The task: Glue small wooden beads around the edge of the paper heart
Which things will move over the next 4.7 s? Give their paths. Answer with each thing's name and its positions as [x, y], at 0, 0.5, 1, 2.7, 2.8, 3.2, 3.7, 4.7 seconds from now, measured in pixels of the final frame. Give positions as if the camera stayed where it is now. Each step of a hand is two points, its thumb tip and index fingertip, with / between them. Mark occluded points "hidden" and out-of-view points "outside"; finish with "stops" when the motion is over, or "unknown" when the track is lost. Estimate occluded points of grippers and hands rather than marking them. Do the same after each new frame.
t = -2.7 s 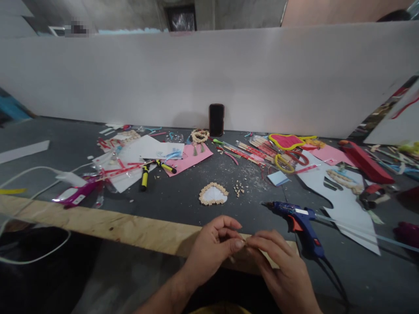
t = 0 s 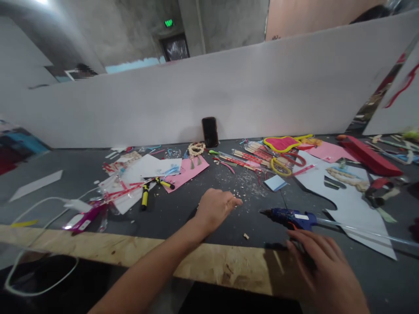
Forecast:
blue hot glue gun: [297, 222] [300, 222] [317, 225] [291, 251] [292, 251] [295, 214] [295, 221] [295, 221]
small cluster of wooden beads: [246, 236] [246, 236] [246, 236] [246, 236] [246, 236] [246, 236] [245, 235] [238, 251]
small wooden bead: hidden hidden hidden [237, 226] [236, 225] [229, 233] [227, 238] [238, 247]
left hand: [238, 199]/[232, 207] [237, 199]/[236, 201] [243, 199]/[243, 202] [238, 220]/[236, 226] [236, 218]/[234, 225] [227, 226]/[227, 231] [225, 233]/[226, 237] [237, 244]/[238, 249]
right hand: [289, 247]/[286, 232] [303, 241]/[310, 230] [319, 243]/[319, 233] [281, 269]/[275, 258] [286, 265]/[277, 256] [295, 215]/[312, 234] [250, 236]/[248, 238] [245, 255]/[243, 254]

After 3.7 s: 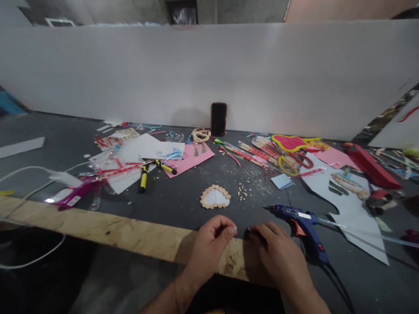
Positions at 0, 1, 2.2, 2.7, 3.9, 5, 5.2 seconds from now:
blue hot glue gun: [301, 222] [301, 222] [301, 222] [301, 222] [313, 233] [301, 247] [301, 247]
small cluster of wooden beads: [249, 229] [252, 247] [268, 231] stops
small wooden bead: [235, 232] [249, 243] hidden hidden hidden hidden hidden
left hand: [233, 227]/[233, 231] [247, 240]/[247, 244] [220, 222]/[224, 211] [246, 184]/[247, 182] [256, 217]/[250, 219] [251, 220]/[244, 223] [252, 220]/[244, 224]
right hand: [255, 231]/[252, 232] [259, 253]/[256, 251] [270, 235]/[267, 229] [265, 231]/[261, 225] [317, 254]/[299, 238] [295, 270]/[294, 240] [294, 269]/[293, 241]

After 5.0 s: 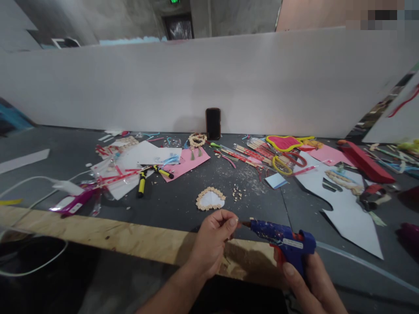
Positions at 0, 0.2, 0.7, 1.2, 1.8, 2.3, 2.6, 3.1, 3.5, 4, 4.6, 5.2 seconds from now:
blue hot glue gun: [289, 242] [289, 242] [302, 234] [300, 212] [300, 216] stops
small cluster of wooden beads: [256, 227] [256, 227] [256, 227] [256, 227] [250, 234] [246, 242] [248, 244] [248, 254] [250, 254] [249, 257] [249, 257] [248, 261]
small wooden bead: [238, 222] [239, 222] [237, 222] [238, 224] [245, 233] hidden hidden hidden hidden hidden hidden hidden
left hand: [240, 217]/[235, 221] [241, 218]/[236, 222] [239, 217]/[234, 220] [238, 222]/[235, 225] [243, 231]/[243, 233] [245, 239]/[241, 239] [245, 241]/[243, 243] [247, 251]/[245, 257] [247, 252]/[247, 256] [249, 255]/[246, 260] [246, 255]/[244, 253] [248, 260]/[246, 259]
right hand: [286, 266]/[285, 237] [285, 264]/[285, 237] [297, 249]/[294, 235] [289, 224]/[290, 216] [256, 238]/[250, 231] [252, 244]/[245, 240] [255, 248]/[247, 241] [254, 258]/[246, 244] [257, 259]/[248, 250] [256, 261]/[247, 253] stops

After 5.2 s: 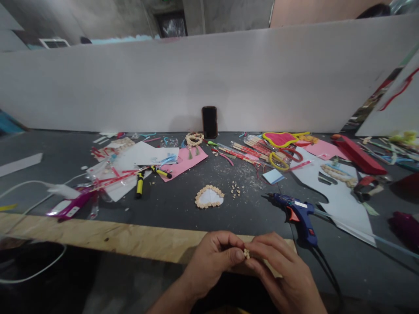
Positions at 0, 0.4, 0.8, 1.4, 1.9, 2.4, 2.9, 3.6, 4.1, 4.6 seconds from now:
blue hot glue gun: [297, 210] [297, 210] [297, 210] [297, 210] [297, 210] [297, 210] [297, 210] [297, 210] [297, 209] [323, 210]
small cluster of wooden beads: [247, 254] [248, 253] [248, 253] [247, 254] [245, 255] [242, 251] [255, 219] [244, 218] stops
left hand: [247, 253]/[245, 253] [246, 253]/[245, 253] [249, 255]/[248, 258] [247, 256]/[247, 255] [246, 256]/[244, 255] [245, 255]/[243, 256] [208, 212]/[208, 203] [243, 187]/[243, 188] [239, 194]/[240, 198] [231, 209]/[232, 211]
right hand: [252, 255]/[245, 247] [251, 256]/[245, 247] [246, 259]/[242, 246] [252, 257]/[244, 249] [250, 258]/[245, 252] [250, 257]/[247, 245] [259, 226]/[257, 222] [249, 225]/[248, 210] [295, 220]/[306, 221] [315, 224]/[309, 220]

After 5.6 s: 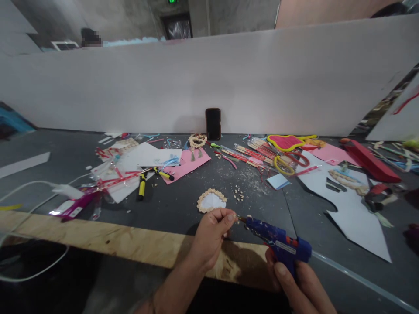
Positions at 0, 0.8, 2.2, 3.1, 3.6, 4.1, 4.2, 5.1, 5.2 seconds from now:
blue hot glue gun: [284, 245] [297, 208] [300, 220] stops
small cluster of wooden beads: [248, 226] [248, 226] [245, 232] [248, 239] [247, 240] [248, 241] stops
small wooden bead: [236, 215] [230, 218] [243, 231] hidden hidden hidden hidden hidden hidden
left hand: [238, 213]/[234, 217] [230, 214]/[228, 218] [239, 229]/[241, 233] [246, 237]/[241, 237] [245, 236]/[243, 242] [246, 239]/[245, 242] [245, 239]/[246, 243] [249, 241]/[248, 244] [249, 242]/[249, 245]
right hand: [276, 264]/[267, 254] [298, 216]/[311, 235] [247, 235]/[244, 232] [253, 242]/[249, 241] [254, 243]/[249, 242] [253, 246]/[250, 242] [253, 246]/[251, 240] [258, 248]/[249, 243] [257, 247]/[249, 244]

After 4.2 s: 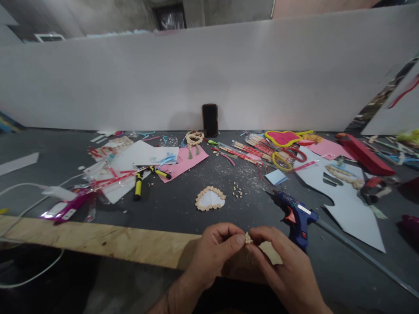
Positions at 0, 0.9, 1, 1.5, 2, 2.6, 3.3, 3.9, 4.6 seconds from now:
small cluster of wooden beads: [247, 238] [248, 240] [248, 240] [250, 244] [252, 245] [252, 247] [252, 246] [249, 243] [248, 242]
left hand: [245, 236]/[245, 240] [249, 238]/[248, 241] [249, 239]/[249, 241] [251, 241]/[250, 245] [253, 244]/[250, 243] [253, 245]/[250, 247] [252, 243]/[249, 246] stops
right hand: [253, 243]/[251, 237] [258, 245]/[249, 240] [257, 244]/[249, 240] [264, 245]/[253, 242] [259, 249]/[252, 242] [258, 249]/[253, 244] [259, 249]/[252, 246] [256, 247]/[250, 244] [255, 245]/[249, 242]

